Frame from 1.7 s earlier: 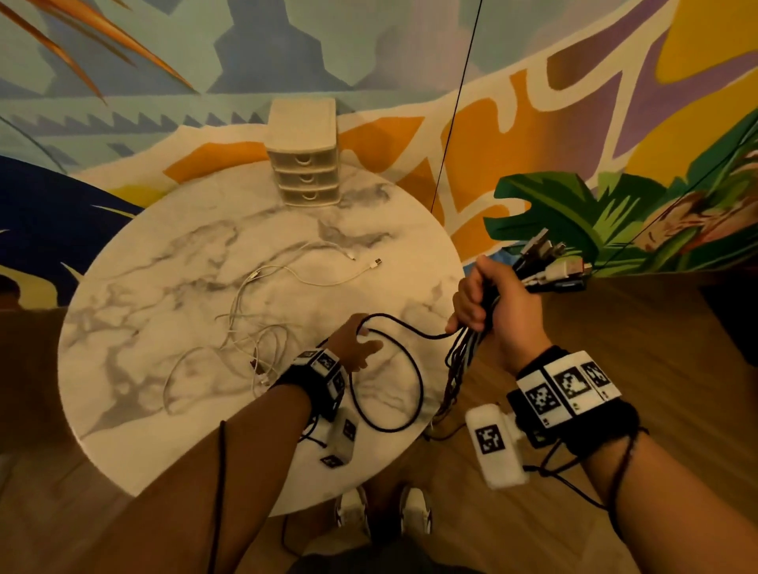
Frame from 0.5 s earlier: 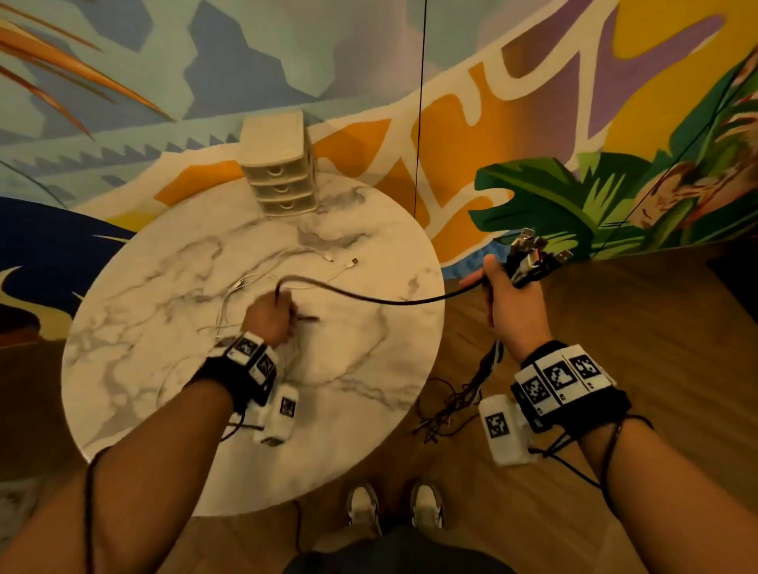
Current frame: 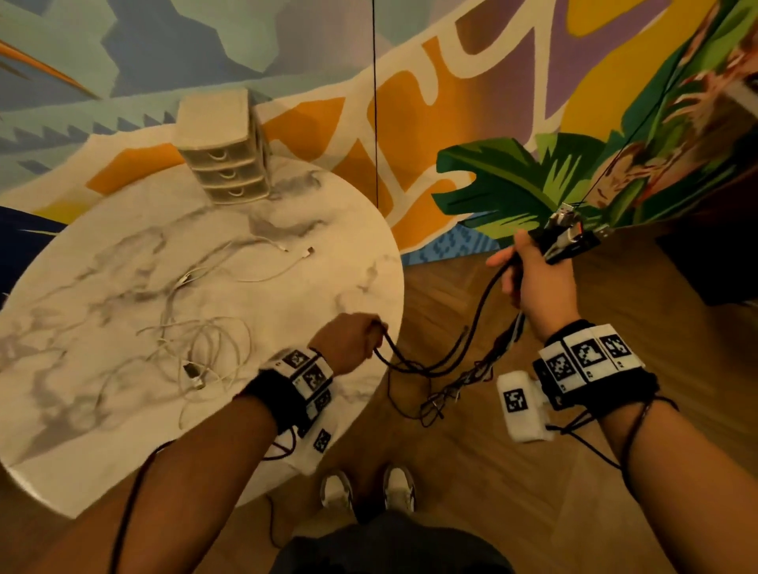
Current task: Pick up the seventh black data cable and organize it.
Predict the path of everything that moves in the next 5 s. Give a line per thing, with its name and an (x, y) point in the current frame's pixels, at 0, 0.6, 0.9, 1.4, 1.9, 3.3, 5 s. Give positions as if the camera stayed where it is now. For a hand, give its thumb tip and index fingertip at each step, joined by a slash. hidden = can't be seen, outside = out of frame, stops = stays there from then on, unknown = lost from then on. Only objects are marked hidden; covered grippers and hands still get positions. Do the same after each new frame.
bundle of black and white cables: (512, 329) (517, 336) (516, 337) (490, 308) (538, 220) (495, 239) (388, 366)
black data cable: (436, 373) (457, 333) (458, 333) hidden hidden hidden hidden
left hand: (378, 327)/(375, 344) (473, 301)/(473, 305) (474, 298)/(473, 304) (523, 280)/(535, 272) (555, 213)/(539, 239) (507, 260)/(506, 262) (443, 268)/(430, 270)
right hand: (521, 228)/(491, 261) (503, 246)/(478, 274) (502, 247)/(481, 269) (503, 215)/(471, 231) (444, 304)/(458, 323) (502, 261)/(476, 236) (426, 268)/(407, 262)

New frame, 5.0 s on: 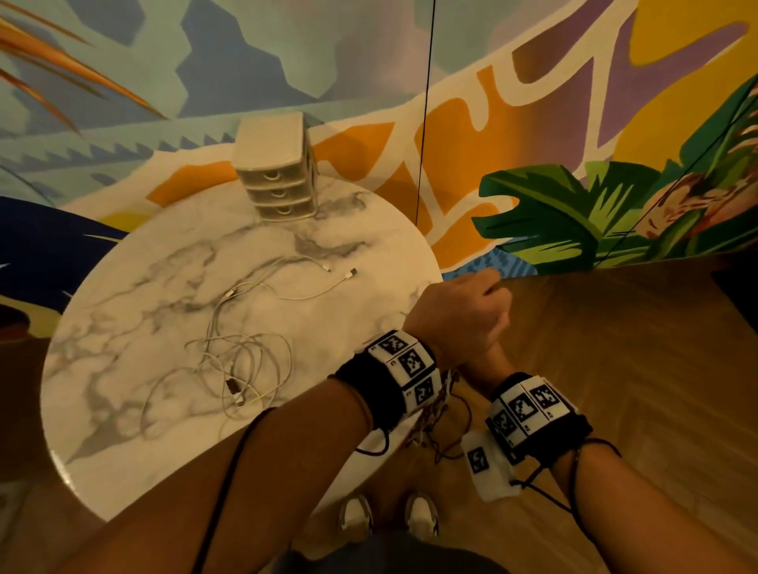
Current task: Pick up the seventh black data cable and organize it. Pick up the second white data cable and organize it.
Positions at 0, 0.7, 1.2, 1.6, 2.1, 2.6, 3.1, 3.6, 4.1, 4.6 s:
bundle of black and white cables: (438, 408) (466, 337) (458, 348) (471, 366) (442, 333) (430, 308) (433, 349) (428, 301) (385, 338) (404, 330)
white data cable: (235, 353) (257, 281) (259, 353) (263, 353) (254, 333) (243, 339) (308, 325) (312, 264) (321, 324) (262, 275)
left hand: (502, 309)/(489, 311) (318, 311)/(311, 297) (345, 403)/(354, 387) (388, 424)/(398, 407) (413, 304)/(412, 305) (373, 301)/(383, 271) (269, 324)/(269, 326) (296, 266)/(300, 271) (324, 364)/(322, 373) (188, 274)/(189, 271)
right hand: (481, 306)/(462, 300) (440, 323)/(426, 358) (431, 338)/(414, 368) (448, 353)/(429, 383) (409, 321)/(402, 351) (384, 294)/(376, 331) (447, 271)/(452, 317) (384, 284)/(369, 332) (367, 264)/(355, 290) (398, 257)/(381, 277)

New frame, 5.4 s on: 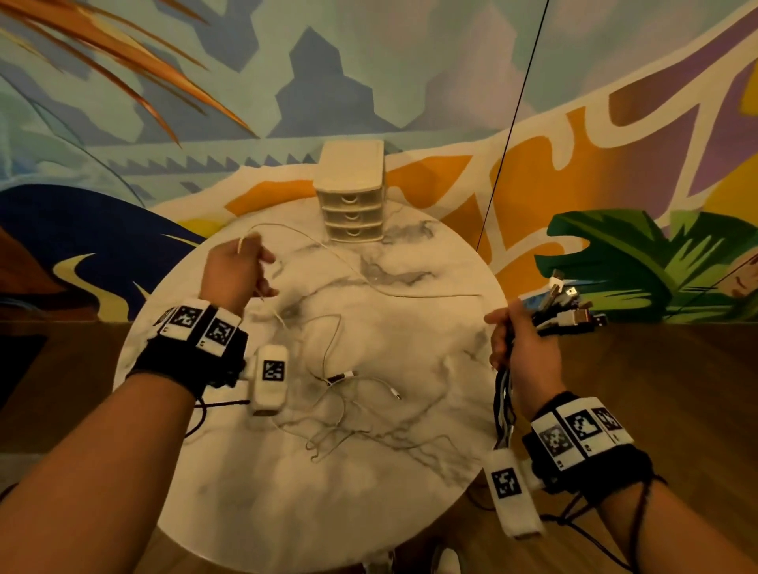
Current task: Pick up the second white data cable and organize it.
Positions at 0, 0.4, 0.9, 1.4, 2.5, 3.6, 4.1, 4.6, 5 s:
bundle of black and white cables: (503, 385) (481, 397) (577, 412) (720, 510) outside (667, 389) (693, 371) (637, 424) (622, 445)
white data cable: (326, 249) (453, 317) (504, 352) (689, 516) hidden hidden hidden hidden hidden
left hand: (256, 233)/(271, 262) (456, 316)/(443, 325) (460, 293)/(450, 331) (703, 454)/(713, 442) outside outside (735, 402)/(722, 407) (677, 389)/(669, 386) (723, 363)/(693, 321)
right hand: (515, 299)/(489, 322) (468, 293)/(453, 328) (610, 307)/(559, 316) outside/(698, 393) outside (636, 441)/(649, 463) (725, 383)/(645, 361) (644, 345)/(604, 363) (605, 364)/(611, 380)

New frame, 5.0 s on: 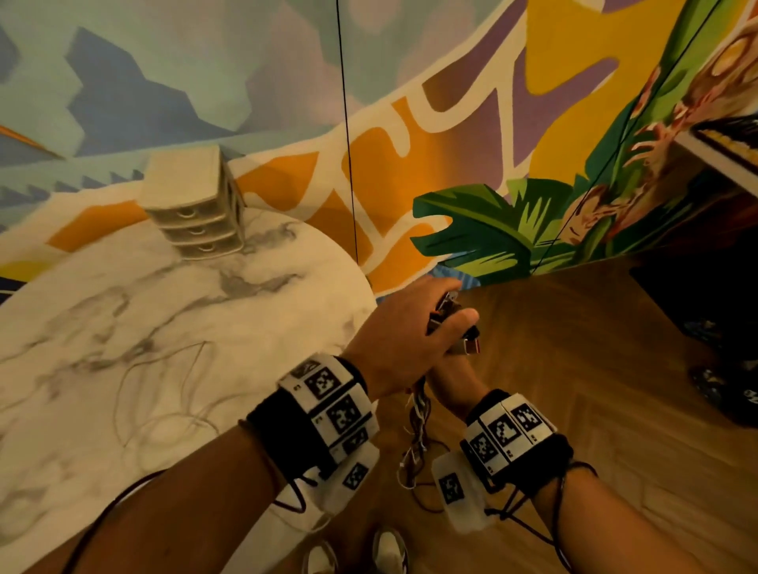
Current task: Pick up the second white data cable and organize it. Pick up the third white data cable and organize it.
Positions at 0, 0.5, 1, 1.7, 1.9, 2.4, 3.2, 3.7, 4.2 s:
bundle of black and white cables: (419, 402) (397, 442) (389, 423) (352, 420) (349, 407) (354, 387) (347, 402) (335, 423) (333, 427)
white data cable: (166, 408) (166, 408) (166, 408) (166, 420) (166, 418) (184, 411) (243, 428) (158, 373) (150, 374)
left hand: (474, 311)/(462, 279) (480, 368)/(465, 330) (292, 531)/(310, 480) (304, 427)/(290, 438) (291, 446)/(289, 438) (234, 456)/(234, 451) (248, 316)/(267, 323) (307, 320)/(312, 337) (320, 319)/(326, 330)
right hand: (405, 332)/(404, 347) (410, 429)/(419, 406) (381, 343)/(374, 389) (351, 340)/(319, 351) (335, 332)/(308, 346) (352, 311)/(334, 327) (344, 320)/(331, 339) (325, 339)/(316, 359) (313, 355)/(308, 387)

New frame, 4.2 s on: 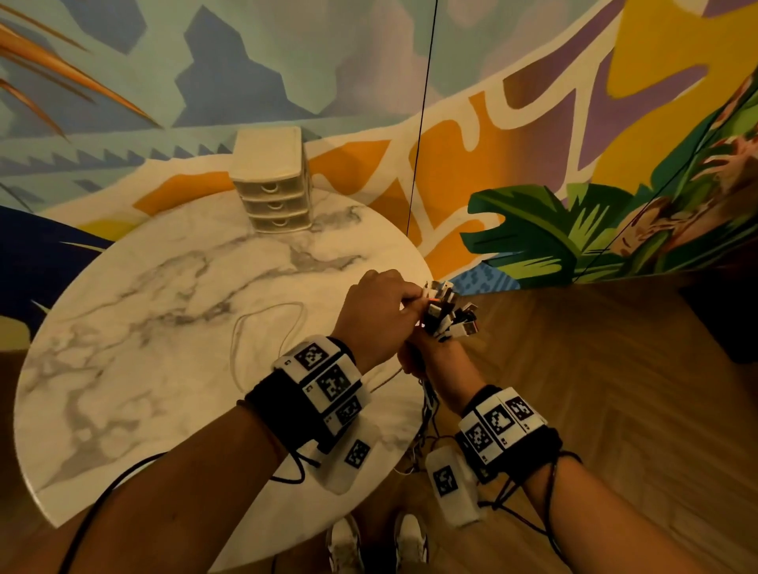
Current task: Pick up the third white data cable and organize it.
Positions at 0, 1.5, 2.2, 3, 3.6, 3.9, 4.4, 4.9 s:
bundle of black and white cables: (428, 393) (433, 379) (453, 355) (465, 386) (431, 391) (462, 369) (480, 376) (615, 432)
white data cable: (267, 325) (291, 320) (287, 302) (303, 302) (334, 339) (306, 325) (337, 320) (580, 324)
left hand: (422, 293)/(424, 304) (391, 335)/(400, 297) (224, 308)/(224, 305) (292, 275)/(310, 279) (323, 338)/(330, 314) (194, 334)/(188, 336) (268, 242)/(285, 263) (529, 157)/(570, 231)
right hand: (408, 326)/(408, 353) (408, 301)/(405, 321) (461, 276)/(458, 290) (472, 303)/(466, 321) (419, 300)/(400, 318) (483, 274)/(475, 288) (518, 281)/(501, 297) (700, 337)/(678, 351)

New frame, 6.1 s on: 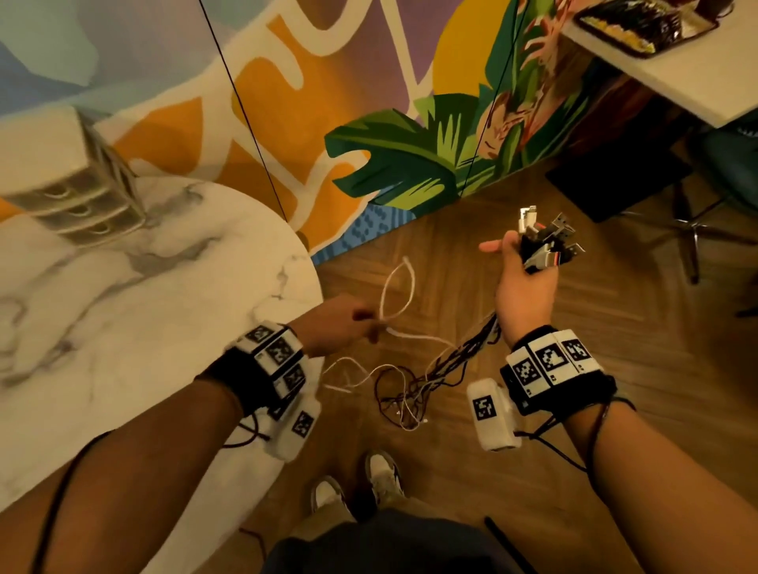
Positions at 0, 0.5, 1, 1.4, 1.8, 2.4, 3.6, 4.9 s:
bundle of black and white cables: (488, 331) (494, 314) (468, 259) (419, 257) (375, 270) (377, 241) (273, 218) (274, 265)
white data cable: (391, 320) (388, 306) (421, 354) hidden hidden hidden hidden hidden
left hand: (388, 317)/(377, 337) (351, 342)/(344, 343) (486, 271)/(490, 246) (453, 193)/(434, 217) (419, 169)/(392, 195) (386, 242)/(374, 247) (249, 196)/(247, 206) (212, 224)/(203, 254)
right hand: (514, 231)/(503, 226) (523, 208)/(496, 221) (466, 188)/(442, 223) (405, 233)/(389, 226) (367, 305)/(385, 310) (400, 284)/(396, 274) (356, 370)/(370, 370) (372, 302)/(384, 319)

